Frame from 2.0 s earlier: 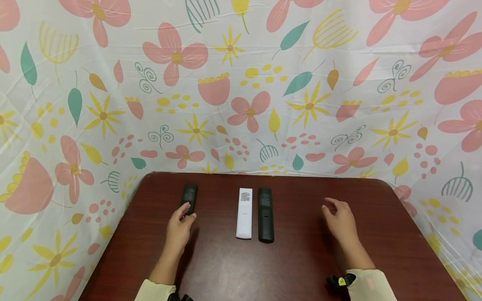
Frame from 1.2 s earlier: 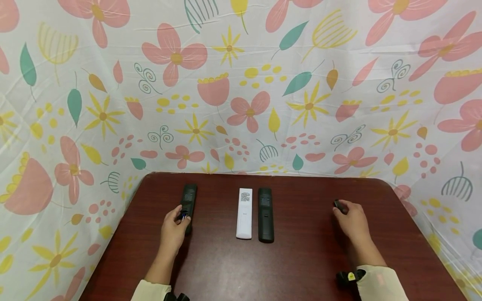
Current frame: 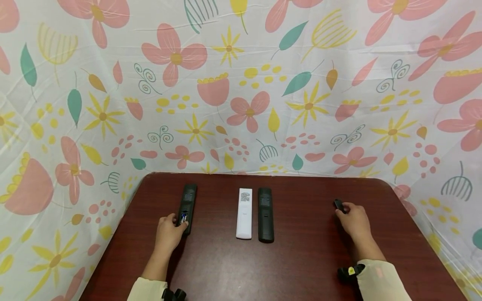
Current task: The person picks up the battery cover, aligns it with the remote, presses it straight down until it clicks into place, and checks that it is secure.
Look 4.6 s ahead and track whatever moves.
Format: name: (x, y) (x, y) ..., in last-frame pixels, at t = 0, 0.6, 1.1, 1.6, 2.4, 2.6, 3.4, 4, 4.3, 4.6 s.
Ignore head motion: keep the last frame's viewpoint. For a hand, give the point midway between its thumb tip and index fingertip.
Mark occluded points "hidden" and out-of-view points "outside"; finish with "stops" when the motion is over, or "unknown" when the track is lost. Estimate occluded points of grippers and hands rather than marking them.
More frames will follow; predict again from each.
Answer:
black remote control: (187, 208) (187, 208) (187, 208) (188, 209) (190, 209) (190, 209) (194, 206) (198, 201) (202, 199) (206, 200)
small black battery cover: (339, 206) (339, 206) (340, 207) (338, 207) (334, 208) (331, 206) (325, 206) (320, 205) (316, 205) (313, 205)
left hand: (188, 219) (189, 219) (189, 219) (190, 218) (191, 217) (192, 218) (198, 214) (203, 212) (208, 212) (211, 212)
right hand: (349, 207) (350, 209) (350, 209) (350, 209) (344, 209) (341, 208) (335, 207) (329, 205) (325, 204) (322, 204)

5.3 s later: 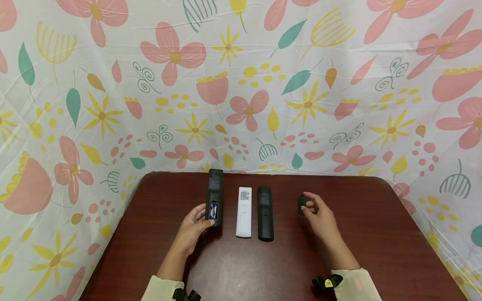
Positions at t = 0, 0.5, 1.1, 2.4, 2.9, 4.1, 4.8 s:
black remote control: (215, 198) (221, 199) (229, 199) (246, 204) stops
small black battery cover: (302, 204) (293, 205) (281, 208) (253, 213) (247, 214) stops
left hand: (219, 212) (226, 214) (233, 214) (249, 217) stops
right hand: (311, 199) (302, 201) (289, 204) (262, 208) (257, 210) stops

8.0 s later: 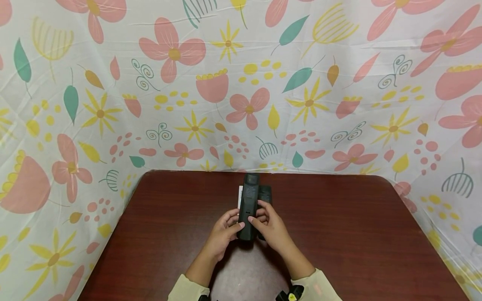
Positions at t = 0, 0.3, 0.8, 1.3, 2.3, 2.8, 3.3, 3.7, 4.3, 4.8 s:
black remote control: (249, 207) (248, 207) (247, 207) (245, 206) (240, 204) (236, 203) (231, 204) (227, 205) (226, 208) (225, 209)
small black battery cover: (247, 220) (246, 221) (246, 220) (245, 220) (240, 216) (236, 214) (231, 214) (227, 215) stops
left hand: (251, 216) (251, 217) (250, 217) (248, 216) (243, 213) (239, 212) (235, 211) (231, 211) stops
right hand: (261, 209) (260, 209) (260, 209) (259, 209) (254, 212) (249, 214) (244, 216) (241, 219) (236, 223) (235, 225)

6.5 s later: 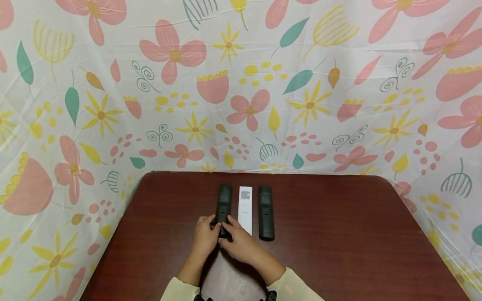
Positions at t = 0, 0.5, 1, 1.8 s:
right hand: (229, 230) (229, 231) (230, 228) (240, 220)

